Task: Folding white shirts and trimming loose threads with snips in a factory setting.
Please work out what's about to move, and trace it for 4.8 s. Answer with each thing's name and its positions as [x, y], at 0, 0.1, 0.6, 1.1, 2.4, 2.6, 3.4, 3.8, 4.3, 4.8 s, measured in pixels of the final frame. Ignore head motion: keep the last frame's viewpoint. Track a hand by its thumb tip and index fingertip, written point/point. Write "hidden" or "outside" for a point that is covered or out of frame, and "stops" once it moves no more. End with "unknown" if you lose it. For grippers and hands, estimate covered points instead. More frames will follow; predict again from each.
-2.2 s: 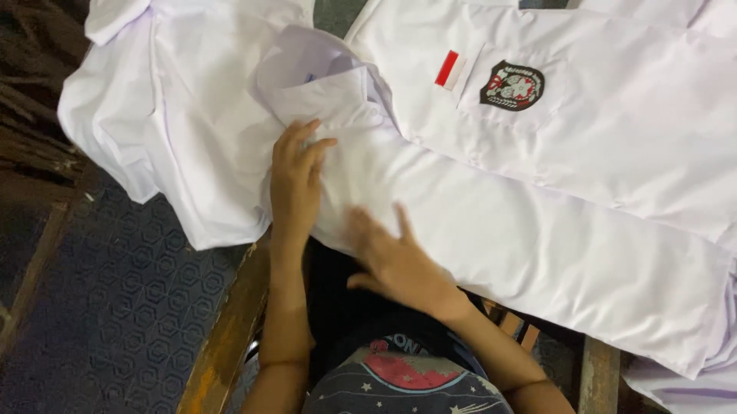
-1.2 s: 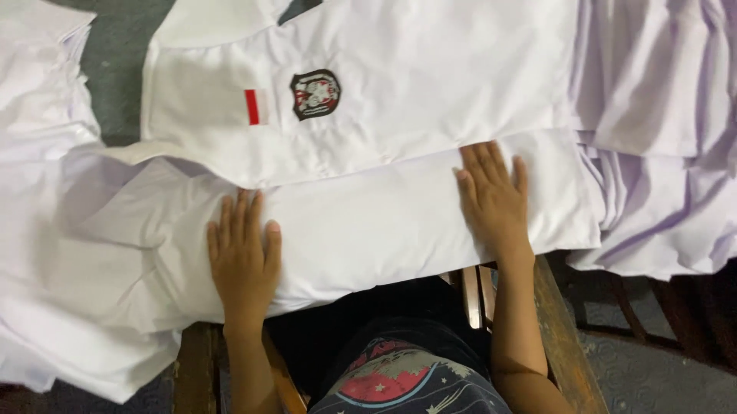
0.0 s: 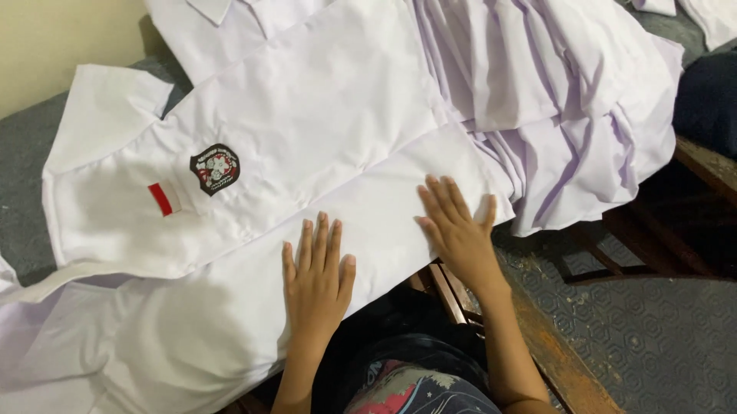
white shirt with badge and flag patch: [271, 213] [271, 213] [274, 211] [274, 210] [290, 203] [290, 203] [290, 203] [290, 203] [290, 203] [297, 199]
left hand: [352, 258]/[338, 221] [353, 258]/[339, 221] [350, 258]/[338, 221] [349, 256]/[338, 222] [252, 293]/[225, 265] [203, 316]/[170, 296] [113, 373]/[104, 345] [110, 377]/[106, 351] [92, 377]/[102, 346] [145, 264]/[132, 264]
right hand: [422, 222]/[423, 182] [436, 217]/[436, 180] [488, 214]/[520, 206] [503, 213]/[519, 202] [322, 249]/[314, 214] [328, 244]/[321, 210] [221, 413]/[181, 362] [209, 405]/[174, 403] [230, 384]/[228, 372] [181, 228]/[177, 236]

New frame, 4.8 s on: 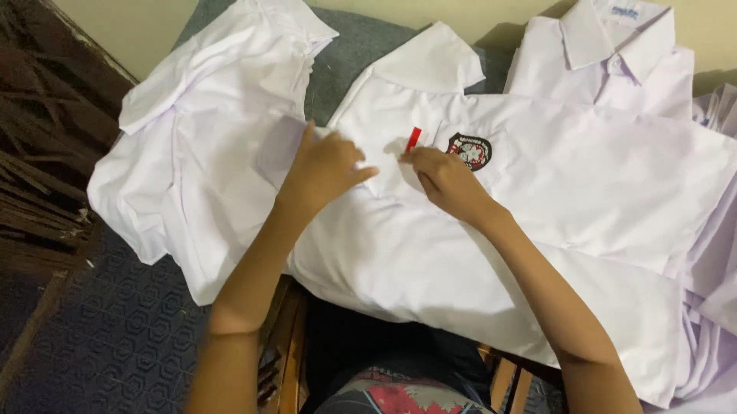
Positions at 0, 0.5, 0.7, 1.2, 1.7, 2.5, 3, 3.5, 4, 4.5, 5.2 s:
left hand: [375, 171]/[361, 162] [385, 124]/[367, 103] [372, 141]/[351, 113] [370, 144]/[351, 115] [371, 144]/[351, 117] [472, 164]/[476, 133] [476, 155]/[486, 127] [476, 155]/[487, 125] [476, 154]/[488, 125] [476, 156]/[487, 127] [483, 186]/[489, 145]
right hand: [418, 171]/[411, 173] [363, 166]/[358, 156] [360, 157]/[353, 143] [438, 87]/[450, 59] [466, 148]/[470, 117] [479, 163]/[486, 131] [541, 163]/[548, 131] [690, 160]/[689, 139] outside/[706, 171] outside [602, 213]/[642, 178]

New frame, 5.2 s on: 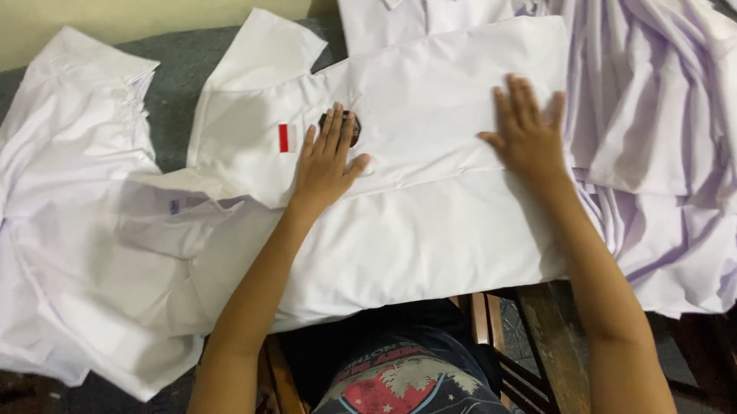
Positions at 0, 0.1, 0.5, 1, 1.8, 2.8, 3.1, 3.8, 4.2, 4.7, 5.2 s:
black and pink thread snips: hidden hidden hidden hidden hidden hidden [536, 211] [655, 187] [386, 131] [390, 142] [385, 143]
left hand: [367, 156]/[353, 115] [336, 151]/[329, 118] [333, 135]/[329, 104] [313, 129]/[309, 101] [311, 129]/[308, 100] [515, 269]/[557, 247] [475, 202]/[485, 189] [469, 223]/[485, 216] [356, 157]/[355, 141] [360, 152]/[353, 148] [357, 144]/[347, 146]
right hand: [477, 135]/[495, 88] [505, 127]/[516, 86] [380, 166]/[375, 157] [380, 169]/[383, 164] [385, 165]/[380, 165] [618, 266]/[607, 266] [571, 234]/[574, 234] [630, 192]/[655, 170] [390, 144]/[379, 113] [389, 149]/[386, 138] [385, 151]/[383, 139]

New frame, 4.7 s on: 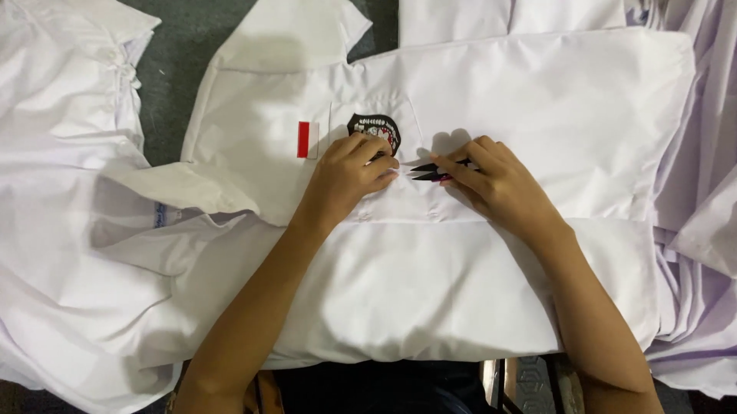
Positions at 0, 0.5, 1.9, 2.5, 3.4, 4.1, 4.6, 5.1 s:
right hand: [438, 181]/[436, 165] [431, 182]/[431, 166] [426, 181]/[426, 165] [427, 183]/[425, 167] [430, 182]/[425, 167] [430, 182]/[427, 169] [430, 181]/[427, 169] [444, 167]/[446, 146]

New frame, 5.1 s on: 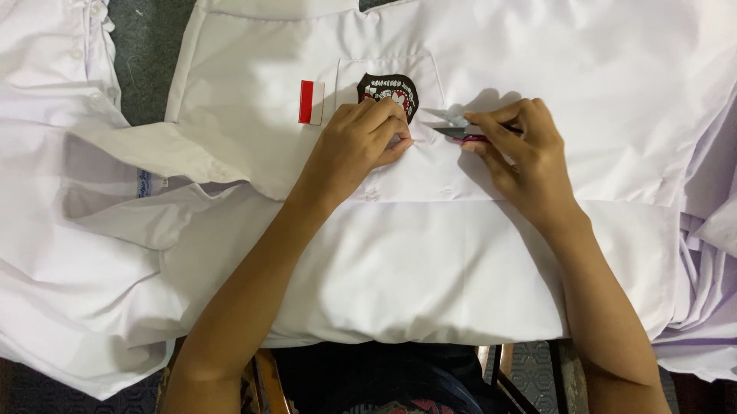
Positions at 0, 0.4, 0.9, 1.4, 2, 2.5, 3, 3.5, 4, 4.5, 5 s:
black and pink thread snips: [468, 133] [448, 146] [448, 145] [447, 146] [446, 151] [446, 151] [499, 126] [698, 150] [717, 217] [709, 255] [719, 283]
left hand: [406, 137]/[397, 135] [409, 138]/[398, 136] [408, 138]/[398, 137] [407, 138]/[396, 137] [407, 135]/[396, 139] [408, 134]/[397, 138] [413, 142]/[405, 135] [431, 194]/[419, 134] [445, 209]/[443, 151] [501, 328]/[546, 296] outside
right hand: [465, 139]/[469, 116] [449, 156]/[448, 135] [450, 155]/[449, 134] [449, 155]/[451, 137] [450, 158]/[449, 142] [452, 156]/[450, 143] [488, 125]/[503, 105] [679, 146]/[700, 115] [701, 215]/[715, 190] [703, 261]/[711, 238] [716, 288]/[729, 266]

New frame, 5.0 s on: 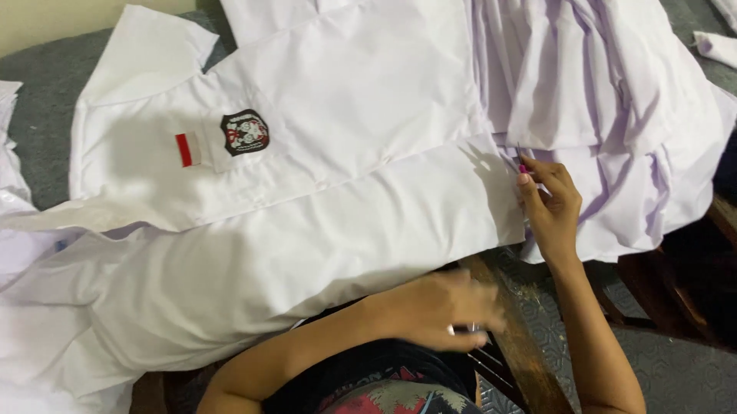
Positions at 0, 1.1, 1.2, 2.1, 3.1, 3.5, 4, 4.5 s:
white shirt with badge and flag patch: [299, 184] [290, 182] [292, 184] [298, 182] [298, 182] [298, 182] [319, 175] [334, 181]
black and pink thread snips: [525, 169] [501, 194] [478, 189] hidden hidden hidden hidden hidden
left hand: [485, 344]/[496, 318] [391, 202]/[369, 168] [397, 202]/[377, 169] [464, 308]/[484, 304] [307, 228]/[302, 197] [307, 230]/[308, 203] [37, 166]/[67, 162] [104, 72]/[81, 90]
right hand: [524, 173]/[526, 155] [480, 193]/[493, 177] [460, 189]/[474, 173] [459, 195]/[440, 185] [368, 230]/[357, 194] [368, 307]/[361, 300] [459, 17]/[466, 19] outside

